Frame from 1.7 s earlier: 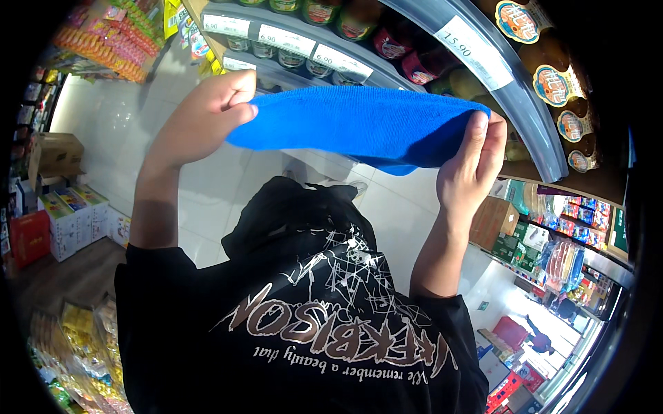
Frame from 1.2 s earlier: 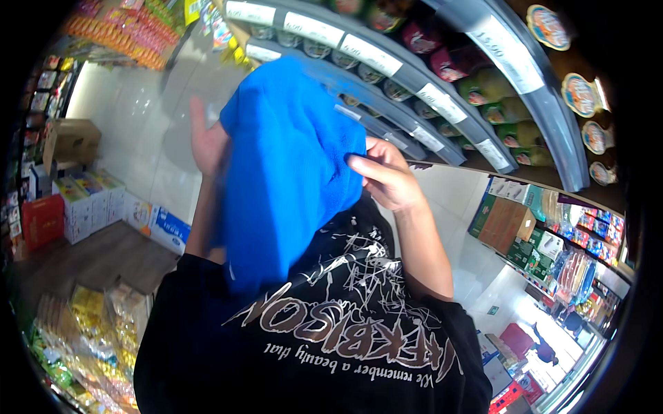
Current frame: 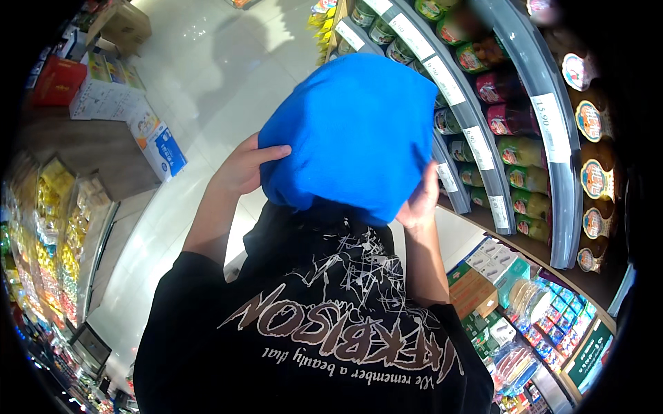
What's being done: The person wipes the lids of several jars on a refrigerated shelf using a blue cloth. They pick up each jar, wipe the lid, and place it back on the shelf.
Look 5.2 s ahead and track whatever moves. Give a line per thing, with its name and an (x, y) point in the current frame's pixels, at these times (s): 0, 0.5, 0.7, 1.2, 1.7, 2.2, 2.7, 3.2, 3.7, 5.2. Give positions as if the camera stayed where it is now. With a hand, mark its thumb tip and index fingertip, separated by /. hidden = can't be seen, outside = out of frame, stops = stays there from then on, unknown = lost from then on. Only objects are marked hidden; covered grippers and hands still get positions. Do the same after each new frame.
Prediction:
blue cloth: (350, 137) (311, 148) (323, 87) (348, 171) (343, 148) (363, 202) (357, 182) (331, 143) (289, 87) (338, 90)
left hand: (287, 150)/(296, 128) (254, 137)/(262, 127) (203, 156)/(208, 89) (202, 140)/(234, 104) (178, 115)/(208, 83) (343, 176)/(369, 175) (325, 164)/(348, 156) (315, 125)/(339, 119) (266, 67)/(306, 73) (322, 52)/(358, 79)
right hand: (423, 158)/(389, 139) (366, 134)/(354, 130) (427, 149)/(413, 97) (486, 147)/(462, 107) (501, 127)/(478, 107) (419, 136)/(401, 141) (434, 153)/(410, 146) (370, 123)/(374, 138) (331, 96)/(343, 97) (489, 74)/(493, 92)

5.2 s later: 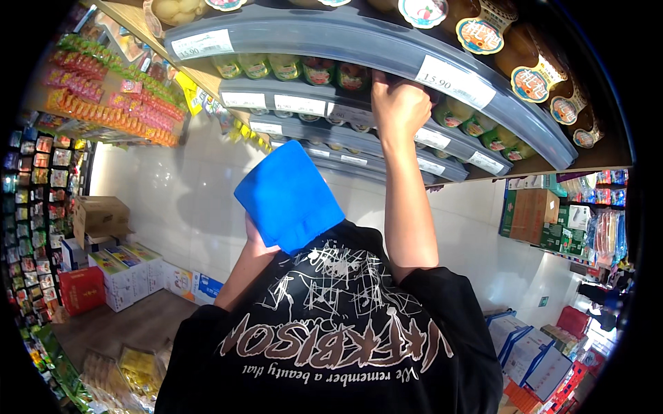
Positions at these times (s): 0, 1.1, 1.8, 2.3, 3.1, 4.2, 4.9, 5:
blue cloth: (289, 197) (299, 193) (302, 194) (295, 200) (256, 189) (311, 223) (274, 220) (280, 221)
pink-lidded jar of red fruit: (387, 81) (393, 115) (320, 228) (338, 193) (292, 240) (310, 255) (383, 118) (386, 102)
left hand: (253, 185)/(295, 170) (265, 181)/(300, 169) (301, 188)/(329, 180) (293, 181)/(318, 172) (242, 214)/(266, 195) (302, 224)/(315, 207) (251, 206)/(281, 189) (253, 210)/(286, 191)
right hand: (376, 71)/(393, 81) (361, 117)/(412, 108) (310, 247)/(313, 213) (302, 220)/(312, 186) (292, 266)/(293, 220) (304, 263)/(307, 249) (356, 127)/(381, 104) (357, 115)/(384, 93)

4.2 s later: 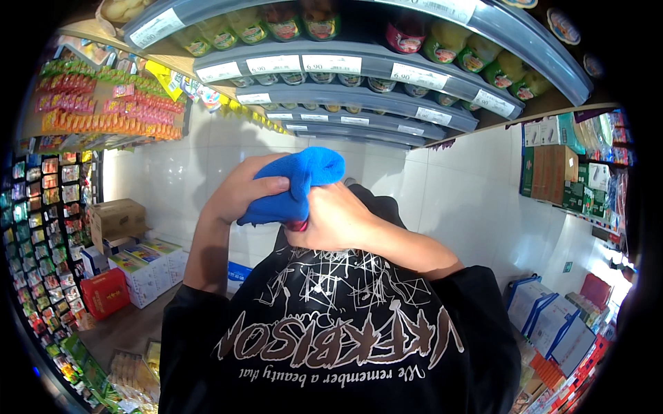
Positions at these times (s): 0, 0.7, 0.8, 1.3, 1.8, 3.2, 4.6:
blue cloth: (295, 184) (264, 190) (270, 190) (270, 189) (265, 187) (260, 190) (284, 146)
pink-lidded jar of red fruit: (298, 220) (354, 54) (356, 39) (368, 26) (356, 28) hidden (353, 25)
green-lidded jar of orange fruit: (321, 21) (321, 21) (321, 21) (321, 21) (321, 21) (323, 17) (309, 121)
left hand: (282, 185)/(300, 168) (238, 179)/(268, 156) (240, 182)/(274, 158) (240, 183)/(274, 158) (230, 181)/(274, 154) (226, 185)/(265, 155) (249, 140)/(275, 118)
right hand: (296, 230)/(298, 215) (324, 70)/(350, 43) (324, 59)/(352, 32) (339, 36)/(366, 19) (349, 25)/(391, 10) (301, 16)/(341, 14) (282, 147)/(298, 109)

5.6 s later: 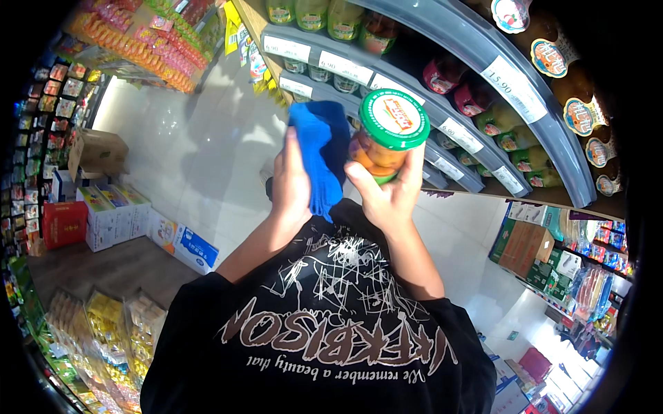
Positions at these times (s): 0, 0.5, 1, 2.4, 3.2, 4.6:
blue cloth: (320, 155) (317, 158) (317, 161) (293, 151) (284, 183) (277, 183)
green-lidded jar of orange fruit: (384, 140) (342, 204) (337, 212) (305, 206) (379, 115) (409, 50)
left hand: (298, 130)/(317, 121) (316, 193)/(342, 132) (328, 169)/(329, 151) (288, 137)/(315, 138) (245, 161)/(297, 144) (238, 163)/(288, 142)
right hand: (339, 167)/(384, 120) (346, 215)/(311, 203) (319, 219)/(313, 206) (298, 235)/(310, 191) (385, 107)/(384, 96) (411, 53)/(447, 37)

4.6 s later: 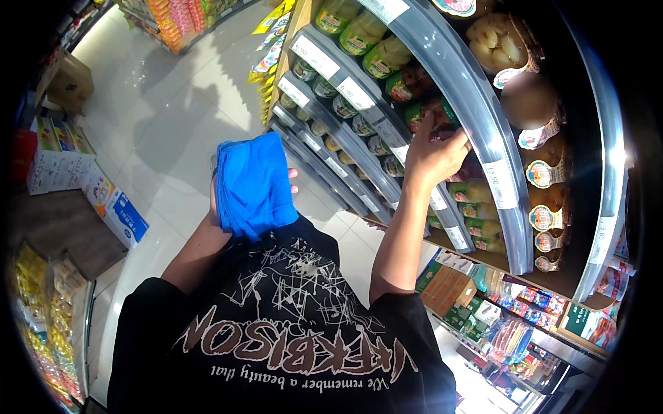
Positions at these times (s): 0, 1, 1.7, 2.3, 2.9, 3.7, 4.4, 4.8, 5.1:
blue cloth: (254, 186) (231, 177) (229, 174) (259, 153) (270, 168) (291, 164) (316, 226) (312, 183) (312, 157)
green-lidded jar of orange fruit: (408, 84) (413, 82) (388, 97) (298, 168) (312, 194) (316, 203) (316, 258) (303, 214) (316, 195)
left hand: (221, 153)/(277, 149) (206, 145)/(255, 142) (202, 142)/(250, 137) (251, 133)/(285, 135) (278, 140)/(303, 148) (274, 162)/(298, 156) (311, 241)/(340, 214) (326, 183)/(325, 176) (313, 136)/(333, 144)
right hand: (426, 114)/(464, 116) (392, 79)/(451, 91) (374, 101)/(410, 82) (260, 167)/(306, 146) (288, 211)/(301, 171) (284, 214)/(327, 177) (307, 243)/(278, 236) (286, 223)/(300, 213) (289, 207)/(307, 183)

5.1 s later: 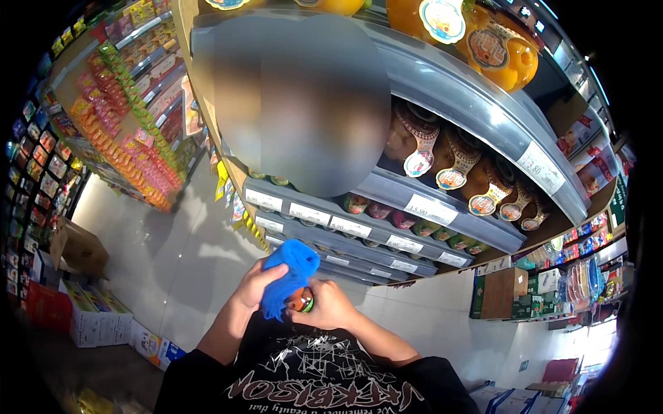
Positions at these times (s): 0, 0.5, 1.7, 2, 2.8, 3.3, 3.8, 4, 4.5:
blue cloth: (288, 275) (236, 273) (234, 272) (230, 272) (227, 264) (236, 261) (244, 257) (253, 248) (250, 279)
green-lidded jar of orange fruit: (300, 299) (323, 215) (305, 188) (294, 189) stops
green-lidded jar of pale yellow fruit: (303, 180) (303, 180) (303, 180) (303, 180) (306, 176) (298, 181) (279, 214) (259, 244) (260, 257)
left hand: (280, 264)/(299, 259) (225, 258)/(248, 249) (216, 256)/(248, 250) (216, 253)/(248, 252) (213, 243)/(246, 244) unknown
right hand: (290, 313)/(297, 292) (307, 228)/(329, 214) (330, 188)/(360, 166) (323, 197)/(350, 181) (308, 160)/(329, 158) (297, 172)/(331, 159) (273, 212)/(289, 195) (244, 244)/(264, 227) (240, 278)/(254, 246)

